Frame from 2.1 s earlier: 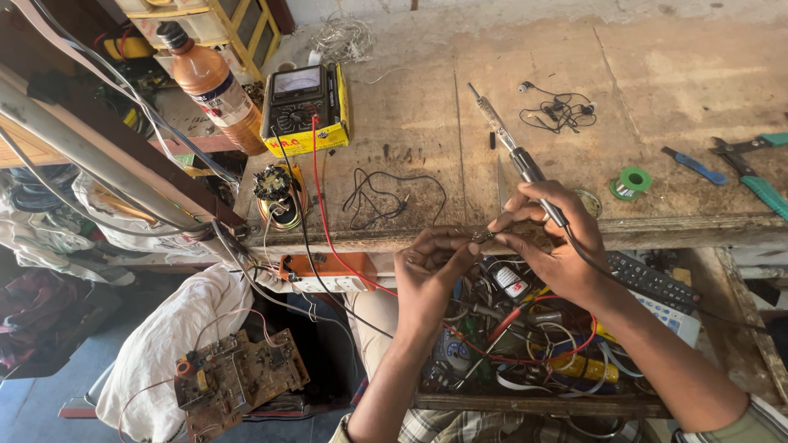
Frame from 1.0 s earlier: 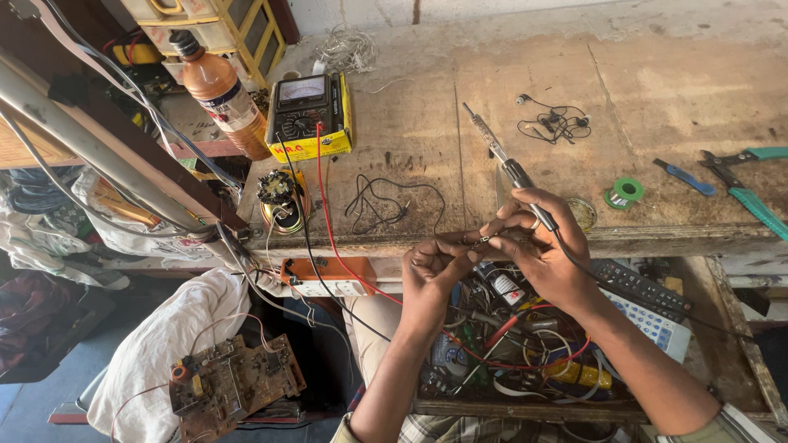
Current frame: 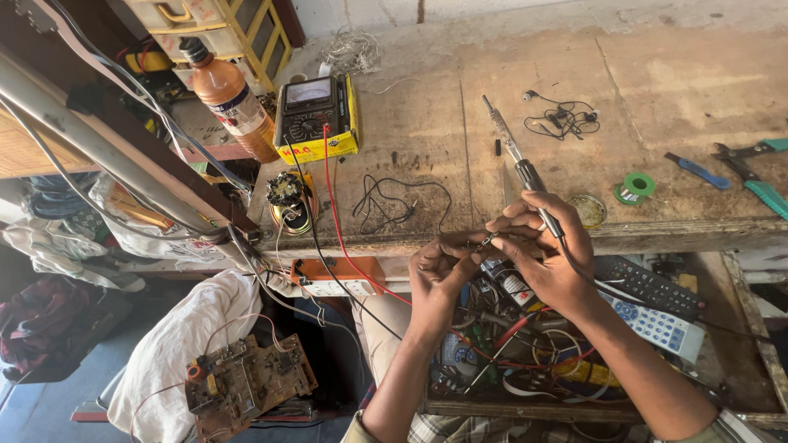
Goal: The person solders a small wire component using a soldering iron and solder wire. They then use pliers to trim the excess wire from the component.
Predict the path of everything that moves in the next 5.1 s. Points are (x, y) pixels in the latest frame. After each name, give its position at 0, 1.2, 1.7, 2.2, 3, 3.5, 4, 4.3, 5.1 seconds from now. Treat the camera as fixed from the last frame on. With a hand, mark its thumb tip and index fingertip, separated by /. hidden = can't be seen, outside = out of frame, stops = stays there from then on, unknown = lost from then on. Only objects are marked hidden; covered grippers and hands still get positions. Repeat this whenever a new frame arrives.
black-handled soldering iron: (523, 167) (527, 173) (521, 175) (514, 172) (497, 175) (501, 162) (506, 160) (509, 161) outside
small metal connector on thin black wire: (486, 241) (483, 242) (479, 246) (483, 248) (476, 252) (479, 251) (477, 251) (476, 252) (470, 245)
left hand: (475, 257)/(470, 258) (474, 257)/(471, 260) (466, 258)/(461, 259) (468, 260)/(463, 261) (464, 261)/(458, 262) (469, 263)/(464, 265) (467, 261)/(461, 266) (465, 263)/(459, 267) (459, 259)/(452, 259)
right hand: (503, 241)/(525, 196) (501, 245)/(525, 199) (505, 245)/(521, 204) (500, 249)/(512, 204) (496, 255)/(498, 206) (495, 246)/(501, 182) (493, 244)/(502, 177) (499, 238)/(509, 177) outside

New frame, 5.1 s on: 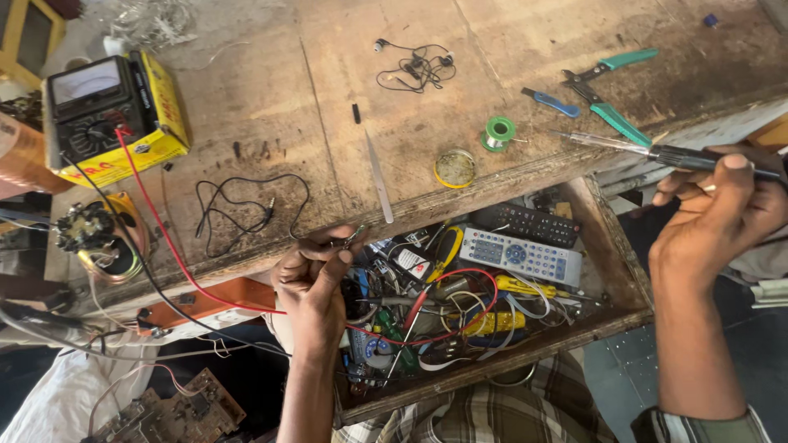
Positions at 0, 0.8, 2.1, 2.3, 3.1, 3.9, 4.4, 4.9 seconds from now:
black-handled soldering iron: (662, 154) (649, 155) (651, 160) (571, 181) (472, 298) (452, 309) stops
right hand: (731, 166)/(701, 180) (713, 165)/(693, 170) (704, 175)/(683, 165) (617, 229)/(599, 217) (511, 344)/(520, 316) (483, 341)/(491, 319) (484, 341)/(488, 322) (483, 333)/(489, 317)

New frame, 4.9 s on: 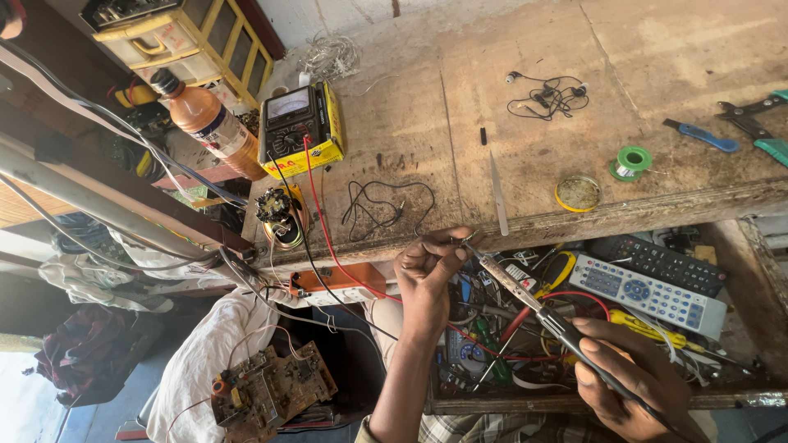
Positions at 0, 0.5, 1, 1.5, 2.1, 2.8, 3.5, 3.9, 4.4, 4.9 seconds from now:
black-handled soldering iron: (549, 319) (561, 320) (572, 320) (553, 324) (550, 320) (560, 321) (548, 316) (561, 315) (565, 312) (550, 213)
right hand: (583, 355)/(593, 337) (596, 359)/(609, 337) (607, 362)/(621, 337) (583, 367)/(594, 341) (578, 365)/(588, 340) (594, 364)/(605, 340) (577, 361)/(584, 336) (594, 362)/(604, 337) (600, 356)/(610, 335) (569, 267)/(553, 240)

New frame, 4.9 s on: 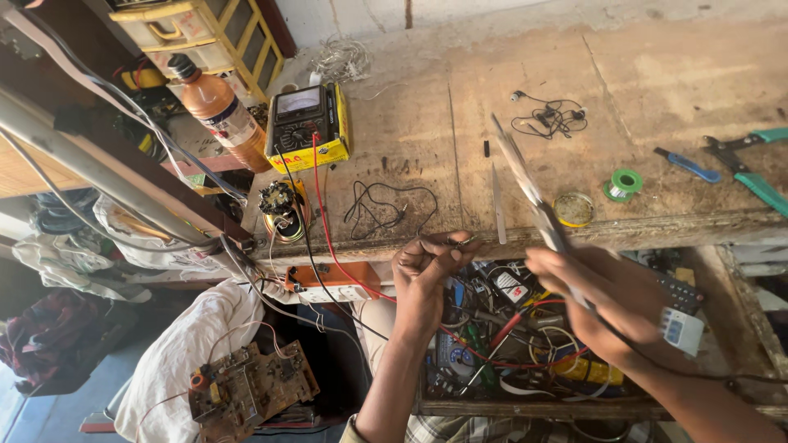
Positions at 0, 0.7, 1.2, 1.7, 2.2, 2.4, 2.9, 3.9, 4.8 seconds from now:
black-handled soldering iron: (548, 221) (476, 186) (487, 180) (488, 180) (490, 182) (489, 183) (485, 183) (482, 184) (497, 182)
left hand: (450, 253)/(447, 257) (455, 252)/(453, 255) (460, 256)/(455, 257) (461, 249)/(463, 244) (460, 249)/(462, 242) (460, 250)/(462, 243) (459, 249)/(460, 246) (463, 250)/(464, 246) (461, 248)/(459, 251)
right hand: (562, 274)/(551, 245) (474, 252)/(485, 210) (481, 245)/(496, 204) (482, 245)/(498, 205) (483, 243)/(501, 204) (482, 245)/(500, 207) (485, 245)/(498, 206) (482, 250)/(496, 207) (486, 250)/(512, 202)

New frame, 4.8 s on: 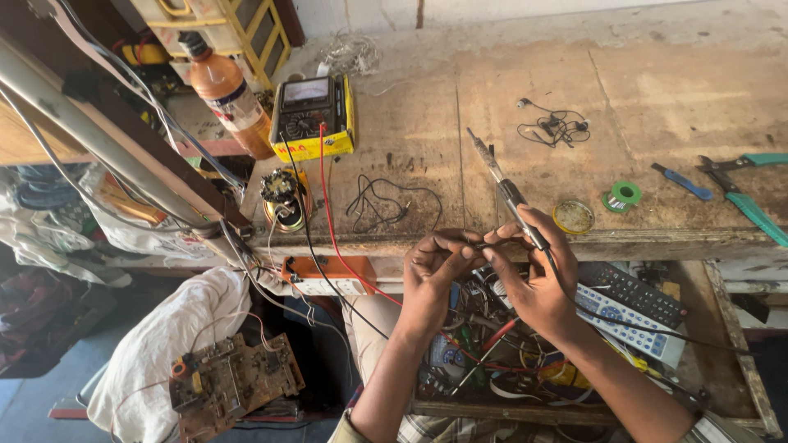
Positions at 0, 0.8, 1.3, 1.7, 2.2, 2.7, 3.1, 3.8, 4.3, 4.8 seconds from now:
black-handled soldering iron: (507, 188) (518, 184) (522, 185) (523, 185) (524, 185) (526, 184) (525, 183) (529, 183) (529, 182) (539, 182)
right hand: (491, 255)/(522, 208) (493, 248)/(525, 202) (494, 246)/(526, 198) (493, 244)/(527, 195) (493, 242)/(529, 193) (493, 242)/(530, 192) (492, 241)/(530, 191) (493, 239)/(532, 188) (494, 239)/(531, 188) (508, 237)/(543, 191)

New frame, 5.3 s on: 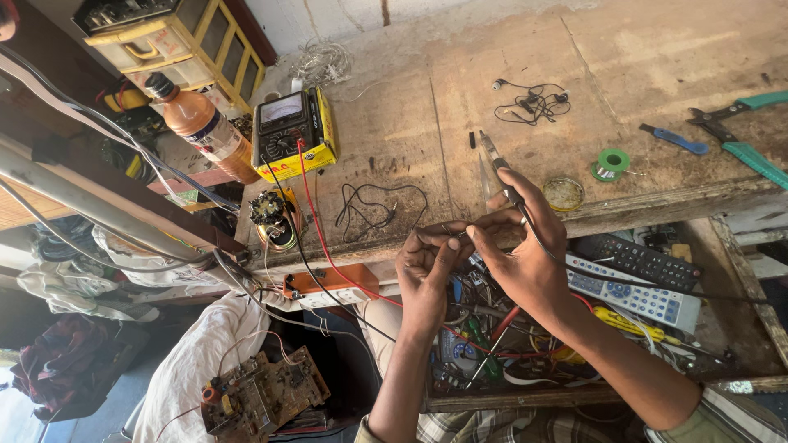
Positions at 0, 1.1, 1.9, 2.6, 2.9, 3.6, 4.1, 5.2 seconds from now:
black-handled soldering iron: (501, 166) (555, 215) (624, 213) (540, 176) (520, 151) (511, 157) (505, 162) (496, 166)
right hand: (475, 230)/(504, 171) (591, 254)/(591, 224) (713, 227)/(680, 227) (616, 137)/(596, 134) (583, 105)/(561, 114) (567, 110)/(549, 119) (556, 118)/(536, 122) (544, 119)/(526, 117)

